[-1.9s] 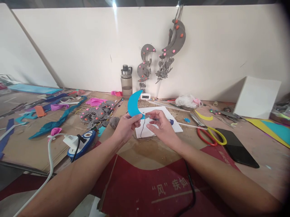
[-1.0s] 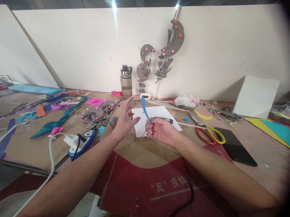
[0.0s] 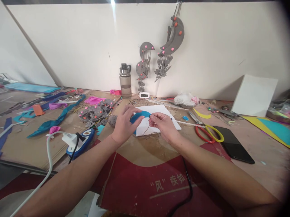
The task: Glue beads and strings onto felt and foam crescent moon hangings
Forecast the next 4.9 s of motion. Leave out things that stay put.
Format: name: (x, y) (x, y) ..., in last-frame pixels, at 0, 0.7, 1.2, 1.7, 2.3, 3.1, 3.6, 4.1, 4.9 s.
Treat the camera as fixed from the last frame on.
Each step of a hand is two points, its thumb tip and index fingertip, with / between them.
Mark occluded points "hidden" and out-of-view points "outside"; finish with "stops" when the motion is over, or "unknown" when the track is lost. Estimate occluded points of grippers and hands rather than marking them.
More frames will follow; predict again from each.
blue foam crescent moon: (140, 115) (141, 111) (136, 111) (132, 106) (138, 104) (127, 99) (130, 100) (135, 106) (131, 100)
gray yarn string: (146, 130) (148, 130) (145, 132) (151, 131) (148, 134) (140, 128) (141, 130) (141, 131) (144, 129)
blue hot glue gun: (170, 119) (170, 119) (170, 119) (170, 119) (170, 119) (170, 119) (165, 123) (171, 106) (161, 103)
left hand: (143, 117)/(142, 113) (148, 119)/(150, 118) (146, 118)/(144, 120) (144, 115)/(141, 117) (149, 119)/(146, 119) (138, 110)/(136, 114) (139, 113)/(138, 116) (142, 118)/(140, 120) (141, 109)/(140, 113)
right hand: (149, 115)/(150, 119) (150, 115)/(149, 119) (147, 119)/(149, 117) (151, 119)/(148, 120) (148, 118)/(148, 120) (166, 115)/(165, 117) (163, 127)/(169, 128) (169, 115)/(168, 111) (156, 113)/(155, 113)

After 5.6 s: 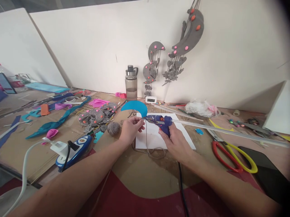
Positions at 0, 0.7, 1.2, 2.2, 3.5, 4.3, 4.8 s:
blue foam crescent moon: (136, 106) (136, 106) (135, 105) (135, 105) (140, 103) (141, 102) (152, 110)
gray yarn string: (147, 143) (147, 144) (146, 144) (147, 142) (147, 144) (158, 144) (159, 146)
blue hot glue gun: (163, 123) (163, 124) (163, 124) (164, 124) (178, 128) hidden hidden
left hand: (144, 119)/(143, 122) (145, 119)/(143, 122) (144, 119)/(143, 122) (144, 119)/(143, 122) (148, 121)/(147, 122) (150, 119)/(149, 124) (154, 127)/(151, 132)
right hand: (161, 130)/(160, 126) (161, 131)/(160, 128) (161, 130)/(161, 126) (162, 130)/(161, 127) (149, 122)/(151, 117) (155, 119)/(155, 122) (155, 124)/(151, 120)

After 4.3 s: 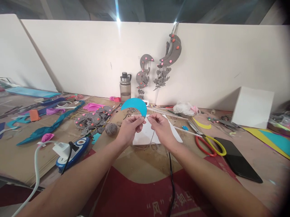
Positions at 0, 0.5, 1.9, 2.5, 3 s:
blue foam crescent moon: (136, 104) (146, 110) (147, 104) (147, 115) (143, 112)
gray yarn string: (152, 137) (153, 138) (152, 133) (145, 142) (144, 139)
blue hot glue gun: hidden hidden hidden (166, 118) (160, 113)
left hand: (145, 118)/(144, 122) (148, 123)/(146, 128) (138, 115)/(136, 117) (140, 122)/(138, 123) (137, 118)/(136, 120)
right hand: (148, 118)/(149, 120) (149, 121)/(145, 118) (152, 118)/(152, 125) (162, 123)/(165, 125) (158, 122)/(159, 116)

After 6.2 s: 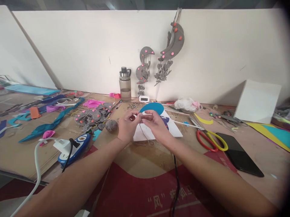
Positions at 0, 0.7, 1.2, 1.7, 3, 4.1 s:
blue foam crescent moon: (153, 107) (157, 105) (158, 107) (158, 119) (138, 106) (157, 107)
gray yarn string: (144, 134) (148, 136) (152, 136) (164, 135) stops
left hand: (140, 115)/(141, 115) (145, 115)/(144, 118) (147, 119)/(147, 122) (151, 120)/(149, 121) (148, 118)/(147, 121) (150, 121)/(151, 123)
right hand: (143, 120)/(144, 115) (148, 113)/(149, 116) (149, 117)/(147, 114) unknown

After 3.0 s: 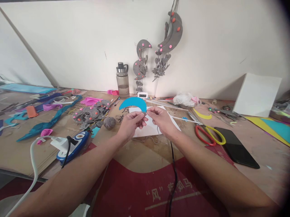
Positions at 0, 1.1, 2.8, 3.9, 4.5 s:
blue foam crescent moon: (135, 102) (155, 103) (145, 104) (142, 102) (140, 103)
gray yarn string: (158, 130) (159, 130) (148, 128) (145, 126) (146, 126)
blue hot glue gun: hidden hidden (166, 110) (151, 110) (151, 111)
left hand: (145, 114)/(145, 117) (147, 117)/(148, 119) (136, 111)/(136, 113) stops
right hand: (146, 112)/(147, 112) (148, 115)/(150, 114) (161, 113)/(164, 115) (152, 120)/(150, 112) (152, 120)/(152, 115)

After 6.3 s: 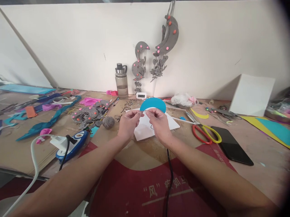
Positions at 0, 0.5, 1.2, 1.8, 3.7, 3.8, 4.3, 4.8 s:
blue foam crescent moon: (154, 103) (157, 103) (143, 103) (138, 101) (129, 97) stops
blue hot glue gun: hidden hidden hidden hidden hidden (159, 110) (154, 103) (151, 107)
left hand: (143, 112)/(142, 115) (144, 114)/(143, 117) (147, 118)/(146, 119) (144, 114)/(142, 117) (136, 110)/(136, 111) stops

